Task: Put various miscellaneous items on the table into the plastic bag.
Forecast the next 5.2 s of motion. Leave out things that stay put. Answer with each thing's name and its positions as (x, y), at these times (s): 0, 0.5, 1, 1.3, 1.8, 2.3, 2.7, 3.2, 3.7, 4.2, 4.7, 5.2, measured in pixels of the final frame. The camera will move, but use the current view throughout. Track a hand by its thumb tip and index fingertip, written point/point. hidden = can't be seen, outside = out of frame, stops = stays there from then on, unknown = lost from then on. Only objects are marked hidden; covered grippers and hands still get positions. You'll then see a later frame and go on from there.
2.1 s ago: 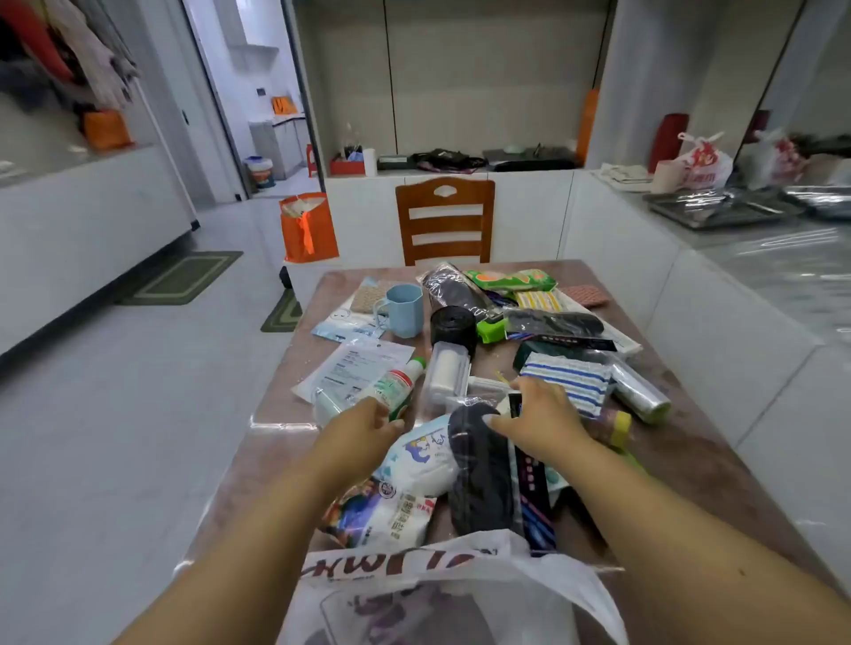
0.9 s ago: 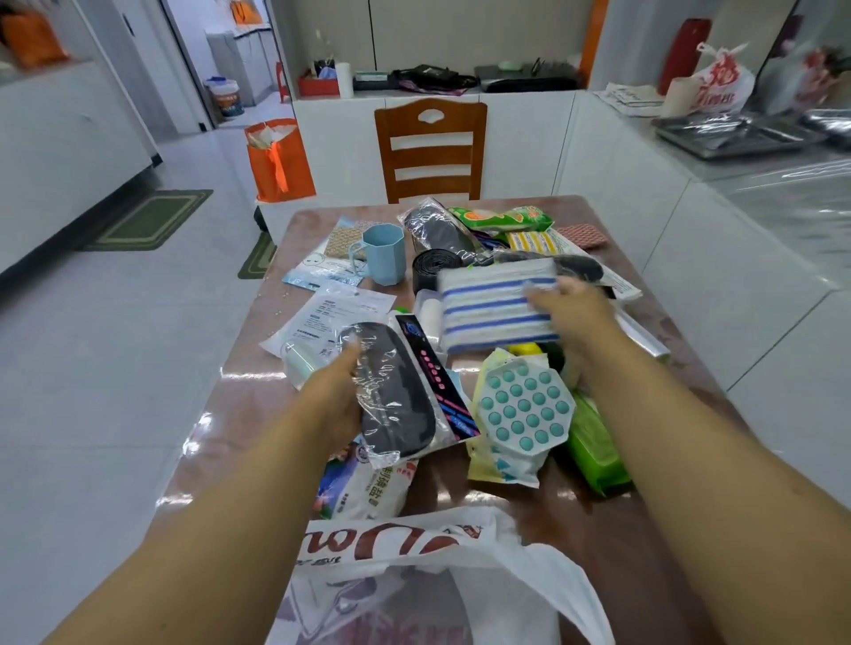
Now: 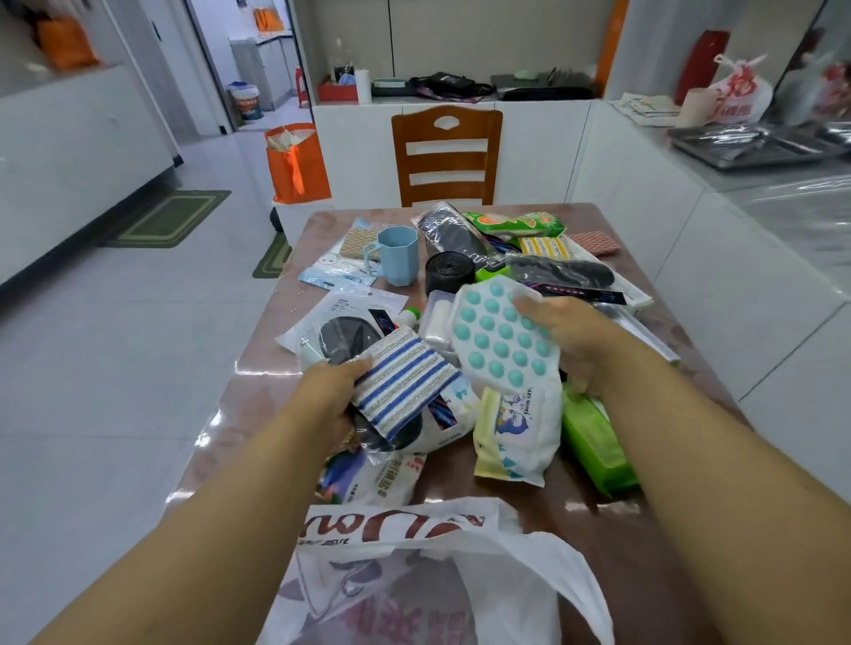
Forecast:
black eye mask in clear packet: (356, 343) (262, 301) (141, 355) (193, 343) (251, 314) (246, 320) (229, 327) (308, 404) (234, 423) (302, 466) (348, 495) (381, 489)
blue and white striped sponge: (403, 380) (306, 393) (209, 419) (234, 418) (278, 377) (272, 385) (261, 393) (256, 403) hidden hidden hidden hidden
white tray with teal bubbles: (501, 335) (331, 331) (218, 360) (256, 362) (296, 333) (293, 341) (282, 344) hidden hidden hidden hidden hidden
white bottle with green cap: (407, 319) (407, 319) (355, 351) (353, 351) (377, 344) stops
flat white printed packet: (339, 310) (339, 310) (339, 310) (339, 310) (308, 261) (299, 253) (287, 172) (207, 313) (180, 586) (338, 644) (336, 633) (339, 512)
white plastic shopping bag: (432, 579) (432, 579) (432, 579) (432, 579) (432, 579) (432, 579) (432, 579) (432, 579) (432, 579) outside (320, 637) (387, 493)
left hand: (377, 361)/(371, 364) (318, 339)/(314, 333) (210, 364)/(209, 361) (246, 366)/(248, 364) (282, 333)/(293, 334) (279, 338)/(288, 340) (259, 335)/(274, 345) (264, 339)/(297, 320) (265, 505)/(269, 480) (224, 539)/(208, 544) (260, 459)/(247, 485) (389, 318)/(391, 337)
right hand: (504, 299)/(500, 325) (450, 277)/(432, 314) (373, 346)/(385, 346) (371, 316)/(377, 327) (370, 283)/(382, 285) (358, 272)/(363, 266) (373, 133)/(374, 124) (319, 281)/(333, 290) (390, 443)/(372, 390) (401, 565)/(378, 518) (370, 523)/(392, 476) (519, 296)/(532, 298)

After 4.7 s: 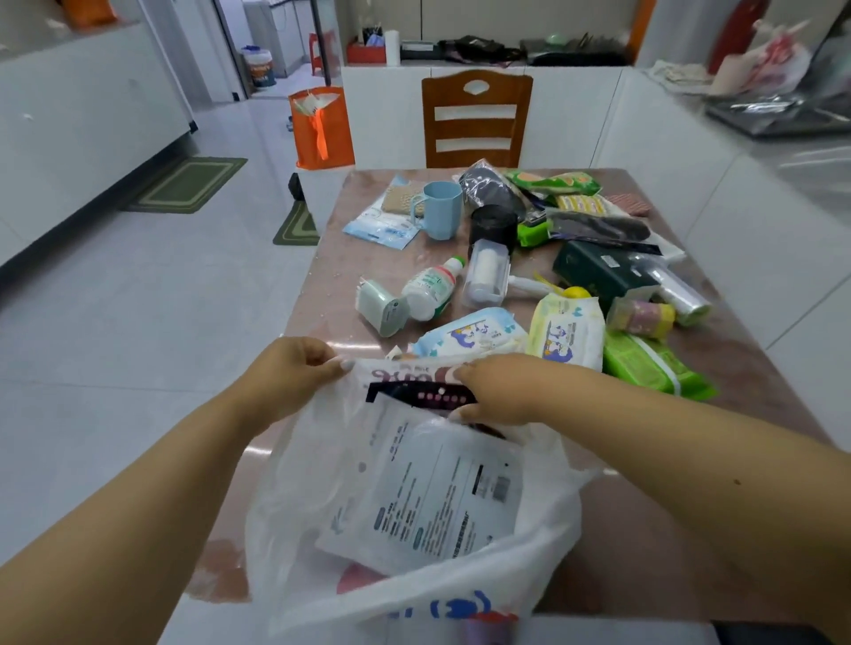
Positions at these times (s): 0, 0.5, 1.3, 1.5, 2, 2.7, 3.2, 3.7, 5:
black eye mask in clear packet: (425, 396) (460, 386) hidden hidden hidden hidden hidden hidden hidden
flat white printed packet: (432, 489) (419, 411) stops
white plastic shopping bag: (412, 499) (443, 380) stops
black eye mask in clear packet: (601, 230) (599, 228) (463, 254) (457, 259) (448, 269) (474, 237) (479, 236) hidden hidden
black eye mask in clear packet: (489, 189) (489, 189) (489, 189) (489, 189) (490, 190) (452, 225) (453, 233) (451, 248) (502, 257)
green and white disposable glove pack: (553, 182) (553, 182) (553, 182) (553, 182) (553, 182) (553, 182) (546, 167) (475, 140) (478, 222)
left hand: (355, 358)/(343, 382) (462, 245)/(463, 262) (481, 209)/(479, 225) (453, 217)/(453, 230) (438, 215)/(445, 227) (451, 212)/(446, 216) (450, 217)/(451, 221) (416, 198)/(445, 198) (404, 220)/(385, 240)
right hand: (447, 417)/(458, 387) (567, 240)/(578, 243) (502, 162)/(510, 204) (535, 149)/(518, 178) (515, 179)/(510, 215) (517, 153)/(514, 178) (541, 169)/(539, 162) (517, 94)/(506, 98) (484, 197)/(478, 200)

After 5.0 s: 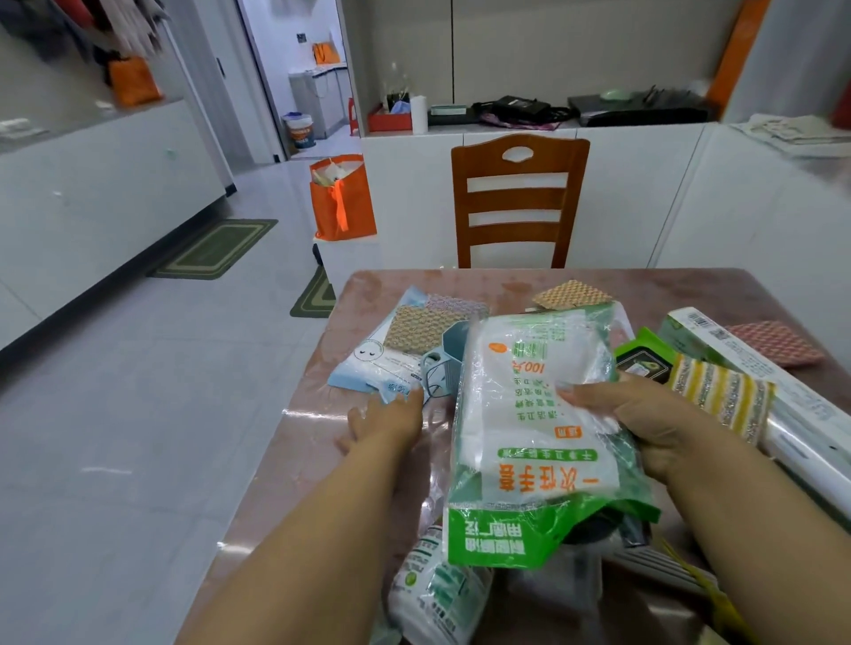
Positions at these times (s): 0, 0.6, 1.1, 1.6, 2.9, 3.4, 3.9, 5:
green and white disposable glove pack: (543, 428) (578, 417) (543, 562) hidden outside hidden hidden hidden
flat light blue packet: (376, 359) (338, 379) (344, 543) hidden hidden hidden hidden hidden
beige woven sponge: (423, 328) (423, 328) (423, 328) (423, 328) (423, 328) (423, 328) (423, 328) (409, 292)
left hand: (414, 380)/(387, 397) (338, 280)/(324, 284) (291, 339)/(367, 361) outside outside outside (398, 358)/(408, 374) (423, 288)/(435, 295)
right hand: (557, 401)/(541, 385) (604, 384)/(572, 370) (568, 493)/(513, 422) unknown

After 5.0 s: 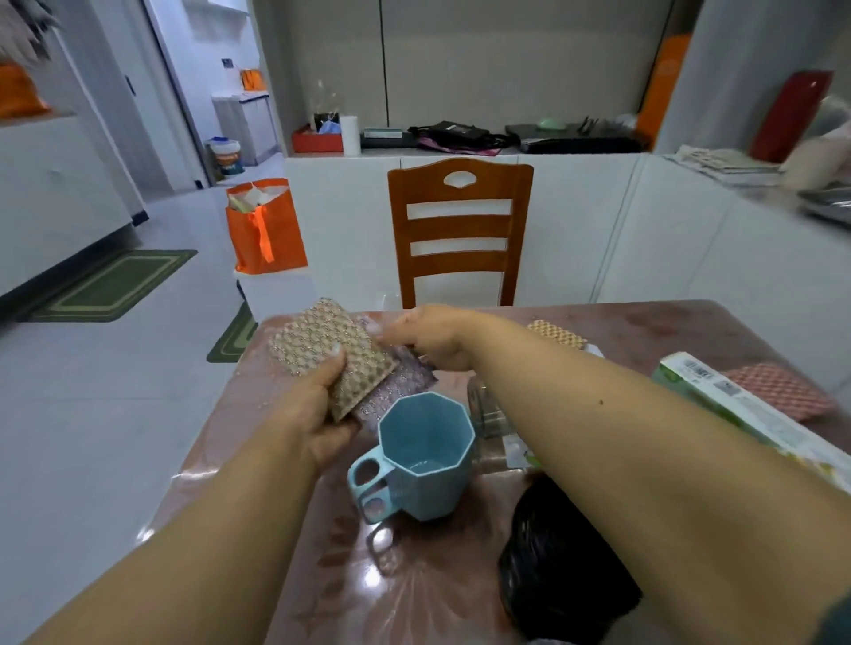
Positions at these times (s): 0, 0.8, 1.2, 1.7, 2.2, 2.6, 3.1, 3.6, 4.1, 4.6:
beige woven sponge: (331, 354) (331, 366) (284, 336) (289, 342) (323, 295) hidden hidden hidden hidden hidden
purple speckled sponge: (396, 380) (390, 383) (360, 363) (367, 381) hidden hidden hidden hidden hidden hidden
orange woven sponge: (556, 334) (550, 335) (597, 269) (615, 260) (585, 280) (544, 527) outside hidden hidden hidden
white packet with pink round pad: (516, 452) (530, 421) (590, 319) (619, 317) (504, 373) outside outside hidden hidden hidden
yellow striped sponge: (758, 557) (758, 557) (758, 557) (758, 557) (758, 557) (758, 557) (782, 534) hidden hidden hidden
clear jar with beige lid: (488, 406) (488, 406) (521, 415) (480, 378) stops
left hand: (351, 348)/(370, 355) (356, 362)/(365, 368) (313, 325)/(317, 322) (313, 340)/(315, 336) (370, 294)/(389, 330) (563, 579)/(520, 505) outside/(504, 619) unknown
right hand: (373, 333)/(390, 351) (545, 357)/(566, 359) (585, 294)/(584, 257) (596, 283)/(605, 244) (585, 307)/(542, 260) (520, 504)/(510, 446) (753, 537)/(778, 454) unknown

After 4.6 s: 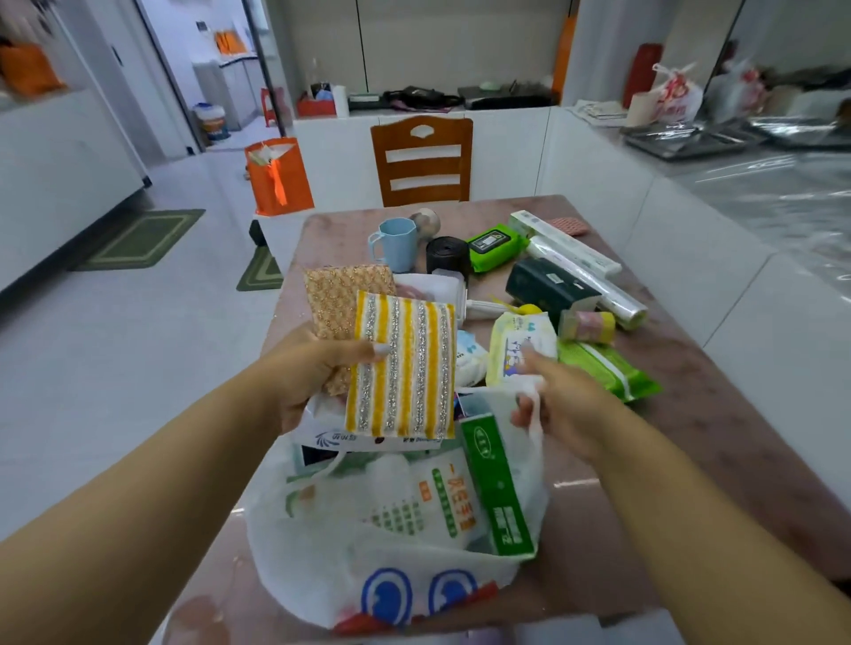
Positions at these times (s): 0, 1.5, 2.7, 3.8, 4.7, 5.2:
white plastic shopping bag: (399, 519) (447, 416) hidden (435, 401) stops
orange woven sponge: (343, 306) (503, 389) hidden hidden hidden hidden
white packet with pink round pad: (372, 412) (428, 441) stops
yellow striped sponge: (402, 366) (497, 467) stops
pale green cotton swab container: (349, 335) (349, 335) (349, 335) (349, 335) (334, 341) (365, 266)
left hand: (388, 353)/(388, 340) (478, 306)/(462, 328) (377, 242)/(380, 253) (357, 298)/(335, 310) (327, 334)/(325, 320) (355, 264)/(354, 246)
right hand: (518, 343)/(505, 373) (561, 207)/(558, 264) (435, 212)/(437, 221) (426, 343)/(428, 335) (361, 357)/(347, 347) (496, 289)/(513, 287)

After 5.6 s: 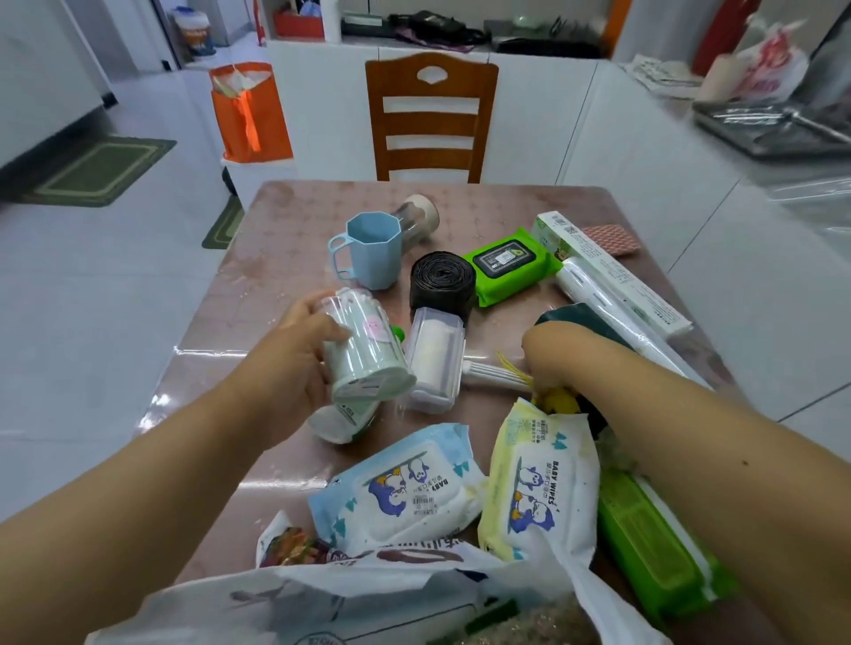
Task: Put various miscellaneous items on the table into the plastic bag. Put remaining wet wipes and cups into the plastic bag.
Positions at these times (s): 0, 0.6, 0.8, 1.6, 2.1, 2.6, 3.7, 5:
white plastic shopping bag: (386, 598) (386, 598) (386, 598) outside outside outside outside hidden
pale green cotton swab container: (363, 346) (373, 340) (382, 336) outside outside outside outside outside
yellow tape measure: (558, 399) (423, 299) (426, 279) outside outside outside (380, 639) (380, 639)
left hand: (346, 339)/(355, 300) (351, 330)/(368, 287) (346, 292)/(373, 275) outside outside outside (24, 409)/(170, 448) unknown
right hand: (533, 403)/(544, 377) (435, 276)/(428, 285) (398, 233)/(358, 272) outside outside outside (594, 440)/(619, 432) (233, 437)/(278, 526)

